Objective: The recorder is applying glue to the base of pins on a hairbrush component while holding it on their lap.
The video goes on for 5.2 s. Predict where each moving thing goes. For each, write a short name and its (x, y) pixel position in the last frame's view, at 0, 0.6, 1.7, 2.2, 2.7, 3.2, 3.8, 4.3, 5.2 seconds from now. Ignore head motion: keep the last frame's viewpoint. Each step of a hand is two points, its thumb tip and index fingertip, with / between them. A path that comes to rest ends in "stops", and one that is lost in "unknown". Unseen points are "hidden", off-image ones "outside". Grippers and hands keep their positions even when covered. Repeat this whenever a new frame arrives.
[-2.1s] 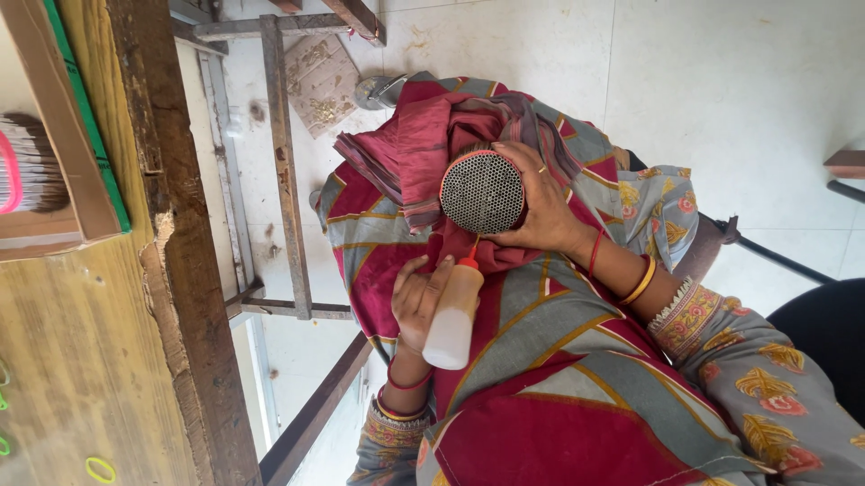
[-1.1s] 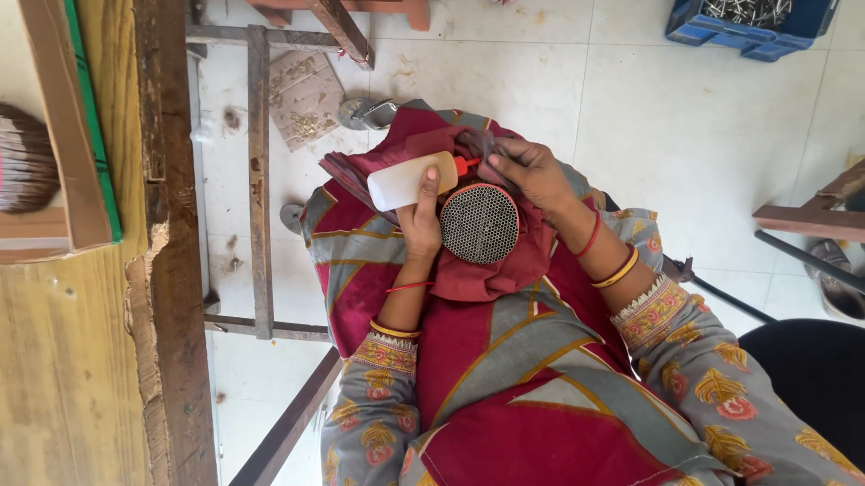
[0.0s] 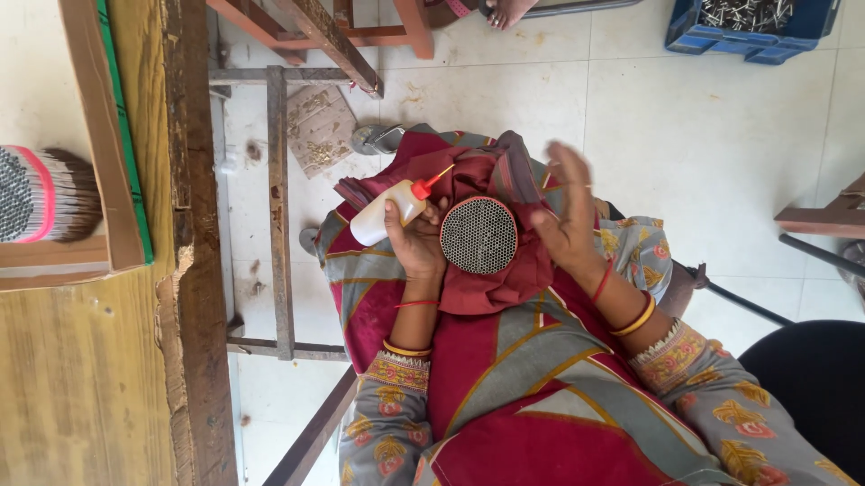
glue squeeze bottle with red nozzle: (391, 212) (402, 204) (427, 290) (460, 304) (464, 309) stops
round bundle of brush ferrules with orange band: (478, 235) (478, 235) (489, 251) stops
left hand: (384, 205)/(417, 194) (402, 193)/(428, 191) (454, 275)/(438, 250) (483, 280)/(454, 254) (488, 284)/(456, 254) (489, 281)/(455, 252) (482, 285)/(454, 257) (489, 283)/(458, 257) (490, 288)/(456, 259)
right hand: (535, 212)/(560, 146) (490, 181)/(483, 166) (485, 293)/(526, 200) (486, 294)/(517, 212) (487, 295)/(510, 212) stops

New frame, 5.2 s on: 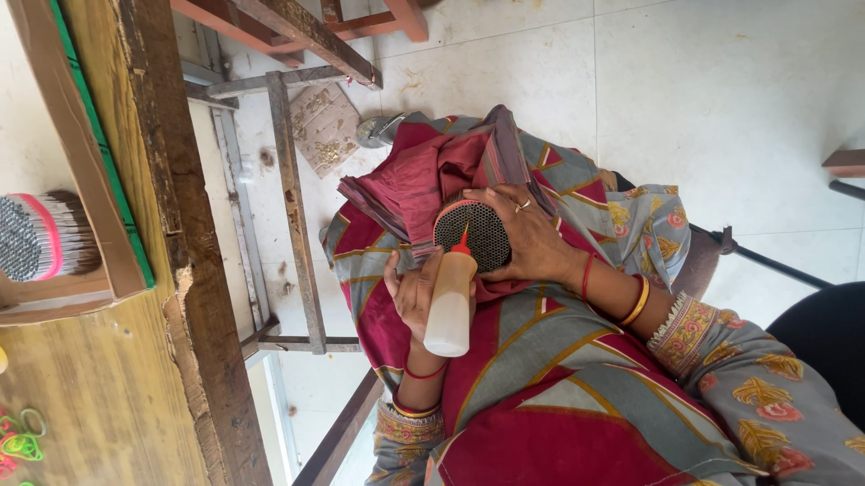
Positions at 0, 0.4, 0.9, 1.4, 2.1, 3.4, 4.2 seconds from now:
glue squeeze bottle with red nozzle: (451, 301) (451, 302) (451, 308) (451, 310) (452, 309) (453, 316) (450, 323)
left hand: (475, 274)/(437, 249) (472, 274)/(438, 250) (474, 281)/(438, 254) (475, 284)/(439, 257) (470, 282)/(438, 258) (472, 290)/(439, 263) (475, 299)/(437, 271)

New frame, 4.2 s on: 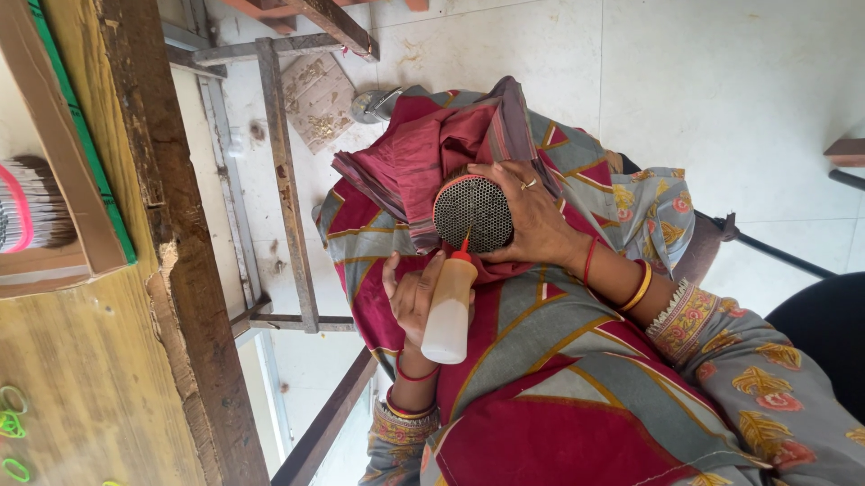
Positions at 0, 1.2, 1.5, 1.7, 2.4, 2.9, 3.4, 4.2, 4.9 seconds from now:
glue squeeze bottle with red nozzle: (450, 308) (454, 310) (454, 315) (454, 312) (448, 320) (447, 321) (448, 323) (449, 326) (462, 310)
left hand: (476, 283)/(438, 253) (475, 284)/(441, 256) (477, 290)/(441, 258) (473, 286)/(440, 257) (473, 297)/(438, 266) (472, 299)/(438, 267) (473, 300)/(438, 269) (472, 301)/(439, 272) (488, 286)/(453, 251)

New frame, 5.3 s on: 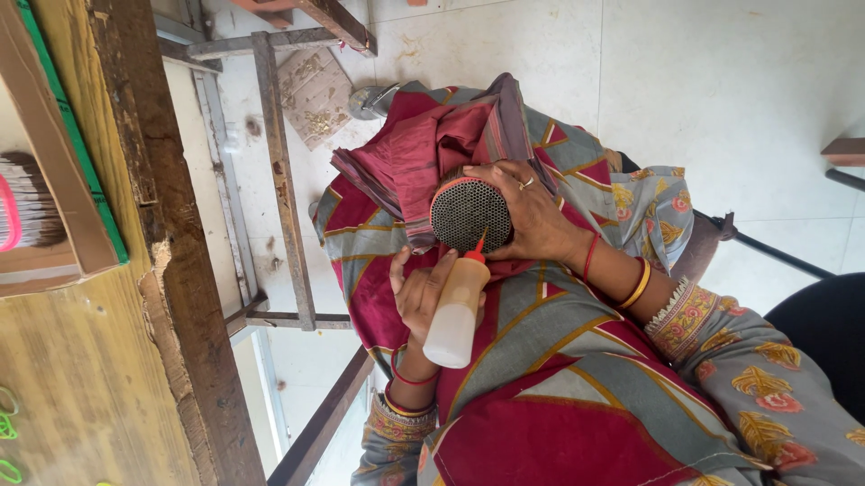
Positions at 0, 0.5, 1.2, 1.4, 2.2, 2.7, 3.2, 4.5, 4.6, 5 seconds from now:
glue squeeze bottle with red nozzle: (458, 309) (459, 295) (457, 291) (451, 307) (467, 313) (475, 299) (442, 291) (445, 272) stops
left hand: (485, 283)/(451, 251) (483, 269)/(449, 239) (481, 264)/(446, 235) (476, 280)/(439, 250) (488, 286)/(453, 253) (501, 274)/(465, 236) (469, 264)/(435, 235) (468, 239)/(434, 218) stops

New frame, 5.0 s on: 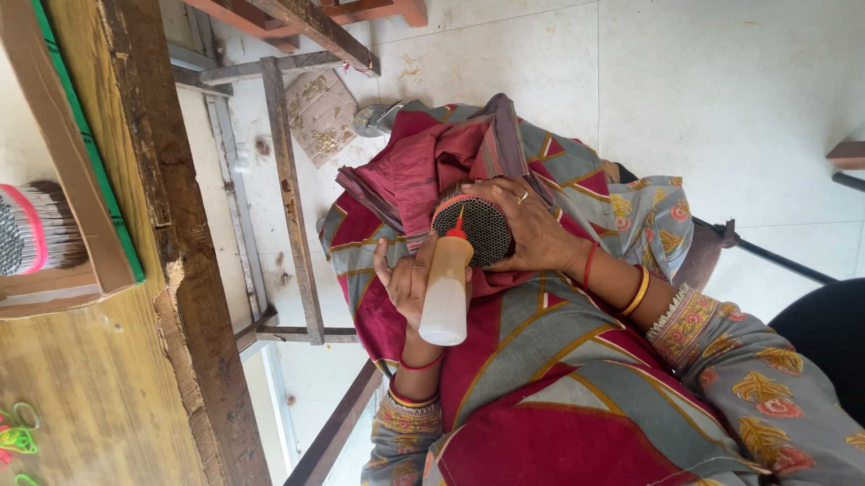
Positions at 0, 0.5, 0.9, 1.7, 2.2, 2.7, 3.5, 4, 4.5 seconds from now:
glue squeeze bottle with red nozzle: (447, 288) (446, 291) (446, 289) (447, 293) (447, 296) (447, 298) (446, 306) stops
left hand: (469, 259)/(433, 238) (466, 260)/(433, 242) (468, 258)/(435, 242) (466, 264)/(435, 245) (465, 266)/(432, 245) (466, 268)/(437, 250) (469, 279)/(433, 253) stops

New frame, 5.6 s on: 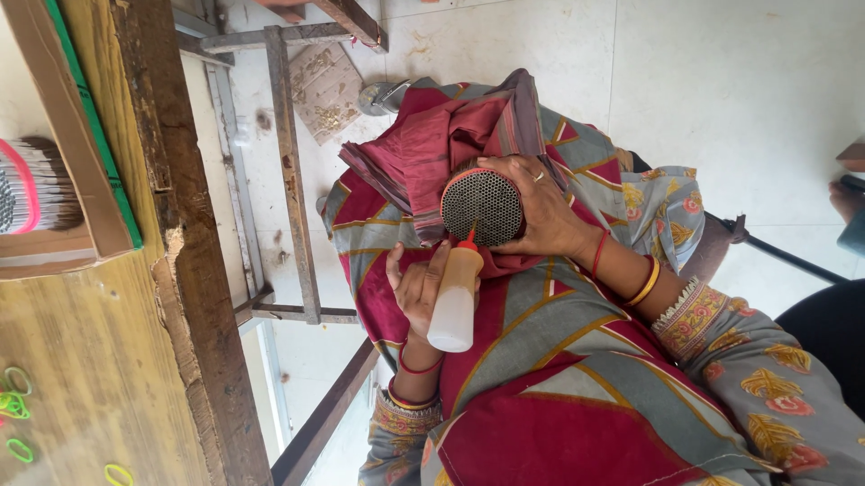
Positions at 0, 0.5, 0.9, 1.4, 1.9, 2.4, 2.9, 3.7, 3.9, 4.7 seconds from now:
glue squeeze bottle with red nozzle: (456, 297) (454, 299) (455, 302) (453, 306) (453, 307) (453, 310) (451, 311) stops
left hand: (478, 269)/(444, 241) (477, 274)/(443, 244) (480, 277)/(445, 247) (479, 281)/(443, 250) (477, 282)/(443, 252) (478, 285)/(443, 255) (476, 287)/(443, 256) (475, 293)/(440, 261) stops

